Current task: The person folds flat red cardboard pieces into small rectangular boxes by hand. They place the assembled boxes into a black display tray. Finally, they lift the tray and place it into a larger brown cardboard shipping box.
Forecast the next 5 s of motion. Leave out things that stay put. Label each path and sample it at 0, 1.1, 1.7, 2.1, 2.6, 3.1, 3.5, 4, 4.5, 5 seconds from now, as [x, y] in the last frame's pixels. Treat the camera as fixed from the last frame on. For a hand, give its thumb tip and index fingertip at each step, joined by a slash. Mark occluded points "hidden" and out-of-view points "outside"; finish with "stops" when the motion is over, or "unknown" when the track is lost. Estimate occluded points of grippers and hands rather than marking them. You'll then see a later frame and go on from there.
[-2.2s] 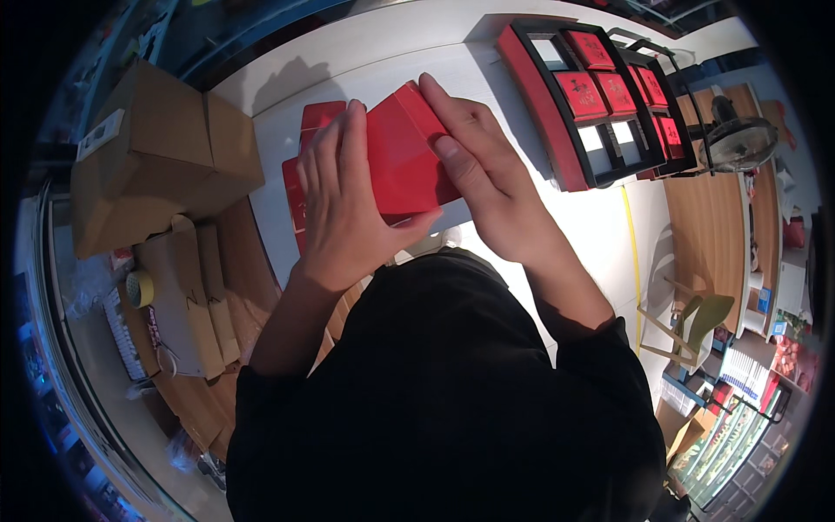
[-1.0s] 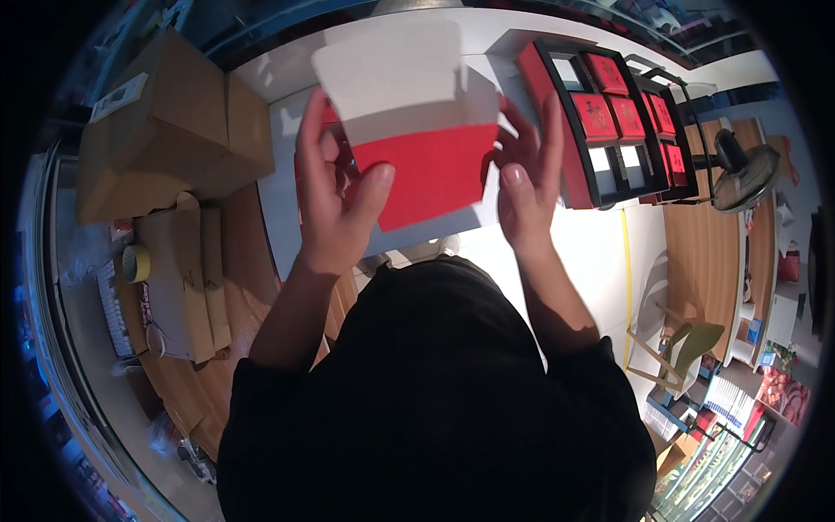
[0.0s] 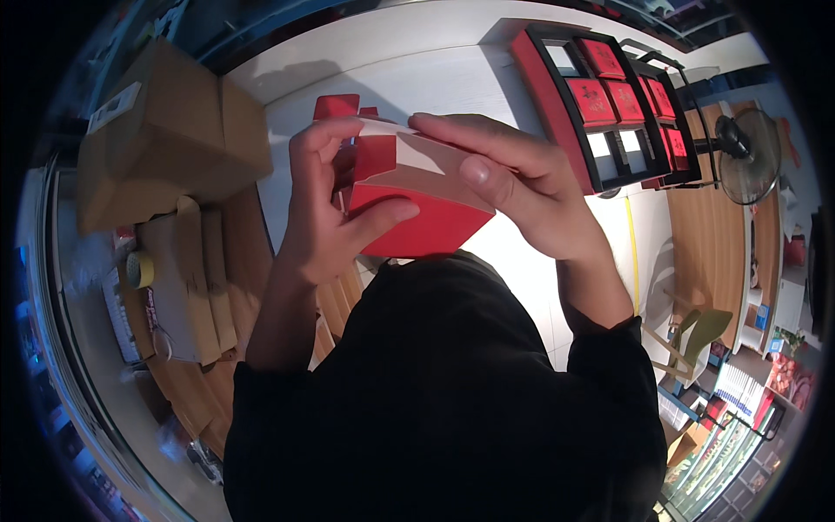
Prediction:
red cardboard box with gold lettering: [417, 198] [436, 208] [440, 197] [442, 195] [451, 148] [437, 155] [431, 153] [434, 157] [444, 134] [438, 135]
left hand: [414, 213]/[367, 118] [423, 205]/[402, 156] [431, 218]/[406, 156] [438, 202]/[426, 149] [451, 205]/[386, 104] [448, 210]/[398, 104] [448, 210]/[395, 105] [443, 212]/[402, 104] [462, 193]/[413, 87] [348, 121]/[397, 87]
right hand: [466, 166]/[424, 129] [462, 205]/[477, 159] [458, 246]/[470, 172] [455, 210]/[464, 154] [468, 157]/[492, 124] [466, 138]/[460, 87] [457, 151]/[453, 89] [445, 170]/[449, 94] [452, 186]/[471, 108] [435, 233]/[493, 108]

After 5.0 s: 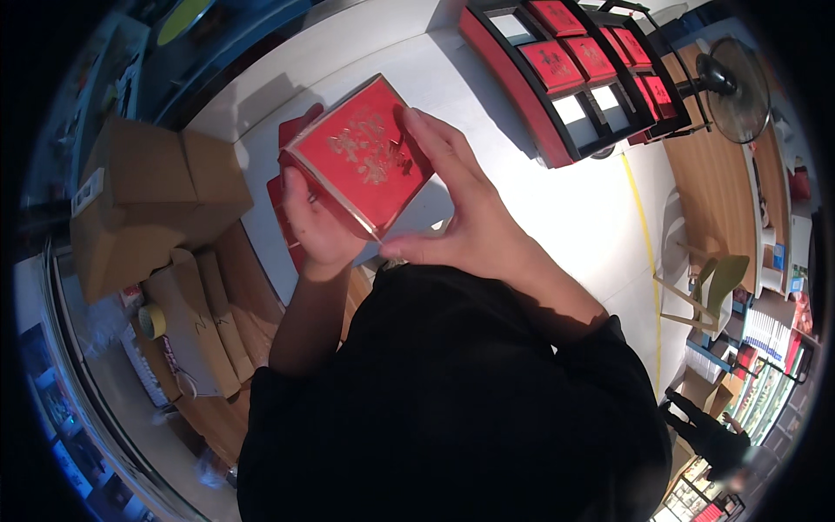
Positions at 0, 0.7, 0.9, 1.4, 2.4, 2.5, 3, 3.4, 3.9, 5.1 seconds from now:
red cardboard box with gold lettering: [363, 154] [437, 96] [453, 107] [517, 6] [512, 10] [511, 12] [507, 15] stops
red cardboard box with gold lettering: [292, 138] [292, 138] [292, 138] [292, 138] [292, 138] [292, 138] [292, 138] [292, 138] [299, 165] [324, 166]
left hand: [276, 165]/[323, 112] [409, 171]/[337, 128] [452, 181]/[411, 133] [441, 208]/[432, 179] [526, 159]/[495, 130] [547, 142]/[504, 111] [559, 135]/[511, 116] [556, 144]/[517, 117] [303, 187]/[276, 183] [389, 177]/[355, 115]
right hand: [386, 252]/[411, 110] [465, 160]/[463, 108] [453, 144]/[467, 85] [509, 26]/outside [493, 34]/[511, 5] [492, 36]/[509, 5] [486, 27]/[493, 2] [491, 29]/[495, 4] [387, 127]/[386, 117] [410, 190]/[384, 166]

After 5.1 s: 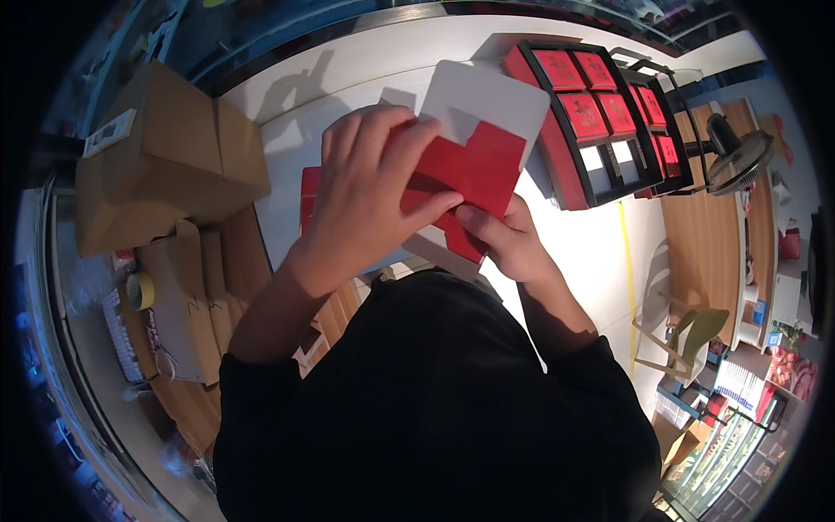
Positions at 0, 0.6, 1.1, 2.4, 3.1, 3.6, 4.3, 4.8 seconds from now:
red cardboard box with gold lettering: [450, 176] [477, 220] [430, 201] [444, 253] [445, 237] [436, 230] [424, 185] [419, 180]
left hand: [445, 194]/[433, 130] [467, 253]/[438, 205] [403, 190]/[360, 127] [420, 214]/[393, 157] [427, 228]/[416, 168] [426, 216]/[410, 159] [446, 226]/[394, 126] [441, 226]/[391, 124]
right hand: [462, 211]/[441, 183] [505, 263]/[426, 169] [489, 222]/[477, 136] [489, 224]/[520, 132] [476, 242]/[484, 175] [451, 232]/[454, 182] [459, 168]/[455, 107] [452, 173]/[439, 110]

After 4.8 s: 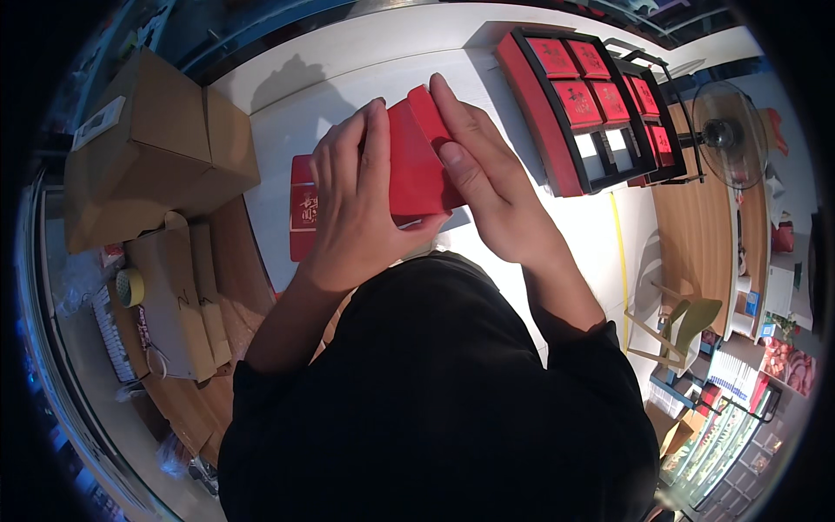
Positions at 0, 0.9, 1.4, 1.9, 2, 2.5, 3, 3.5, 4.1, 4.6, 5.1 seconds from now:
red cardboard box with gold lettering: [417, 157] [422, 162] [422, 165] [417, 144] [420, 142] [422, 155] [429, 206] [408, 120] [431, 202] [429, 210] [411, 204]
left hand: [437, 209]/[388, 102] [436, 212]/[393, 107] [443, 216]/[392, 110] [448, 194]/[358, 94] [450, 192]/[364, 89] [437, 186]/[390, 82] [420, 187]/[429, 134] [355, 142]/[364, 108] [421, 199]/[395, 113] [428, 205]/[413, 159] [412, 194]/[356, 123]
right hand: [450, 151]/[437, 88] [459, 154]/[429, 94] [448, 166]/[429, 101] [437, 184]/[451, 112] [438, 185]/[455, 112] [466, 180]/[453, 139] [477, 182]/[453, 126] [433, 185]/[465, 107] [458, 219]/[478, 137] [545, 163]/[514, 63] [443, 205]/[473, 95]

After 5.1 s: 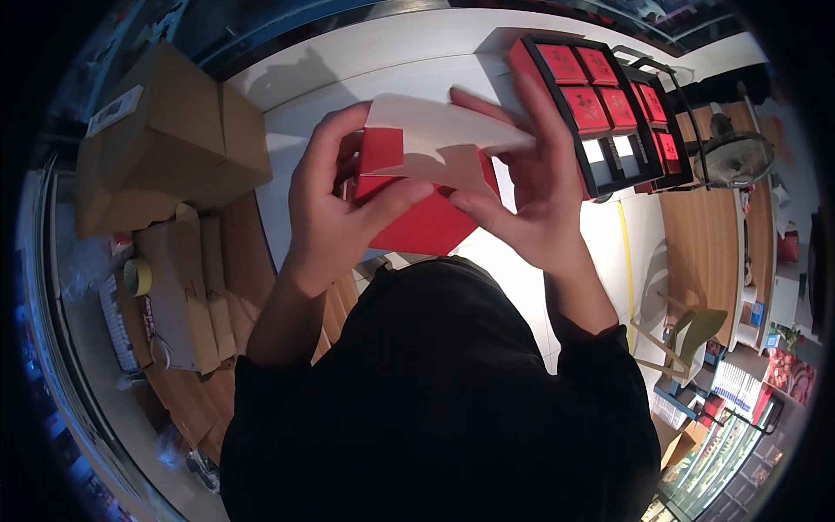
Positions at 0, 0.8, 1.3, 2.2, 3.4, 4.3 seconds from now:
red cardboard box with gold lettering: [424, 196] [444, 186] [445, 144] [425, 152] [462, 171] [508, 150]
left hand: [425, 188]/[373, 117] [440, 193]/[435, 138] [447, 191]/[383, 83] [454, 218]/[379, 95] [420, 151]/[418, 116] [463, 128]/[472, 111]
right hand: [455, 197]/[486, 93] [461, 199]/[467, 154] [472, 159]/[486, 113] [473, 149]/[446, 83] [495, 190]/[496, 149] [482, 215]/[542, 128]

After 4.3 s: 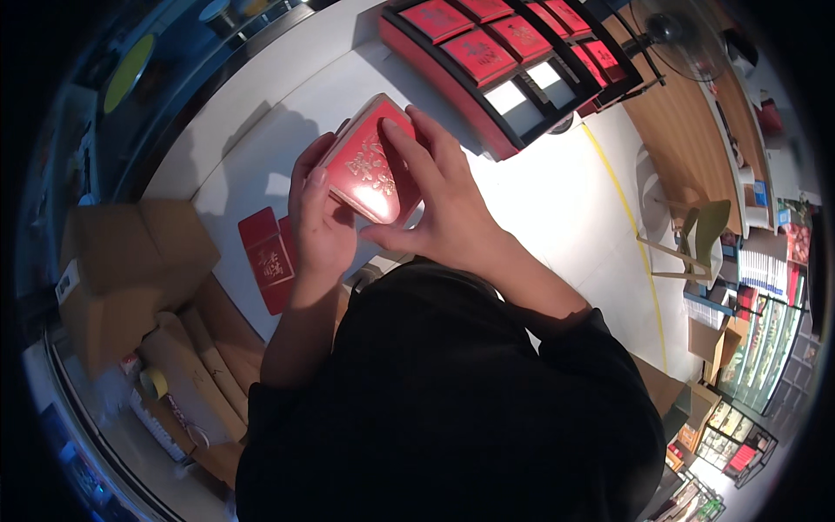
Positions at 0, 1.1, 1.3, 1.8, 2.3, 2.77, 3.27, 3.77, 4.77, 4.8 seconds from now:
red cardboard box with gold lettering: [373, 162] [572, 54] [553, 71] [545, 73] [547, 72] [545, 73] [545, 76] [543, 79] stops
red cardboard box with gold lettering: [271, 261] [271, 261] [271, 261] [271, 261] [271, 261] [271, 261] [271, 261] [271, 261] [291, 251] [287, 249]
left hand: [314, 167]/[329, 135] [466, 173]/[449, 138] [488, 156]/[458, 145] [511, 137]/[487, 132] [510, 138]/[483, 129] [508, 138]/[483, 130] [513, 138]/[495, 127] [509, 142]/[488, 134] [268, 259]/[266, 253] [269, 258]/[264, 251]
right hand: [376, 239]/[390, 124] [563, 74]/[588, 32] [551, 92]/[564, 47] [534, 90]/[556, 51] [538, 87]/[557, 53] [537, 91]/[553, 54] [536, 89]/[553, 57] [540, 98]/[547, 66] [304, 227]/[307, 213] [302, 224]/[309, 204]

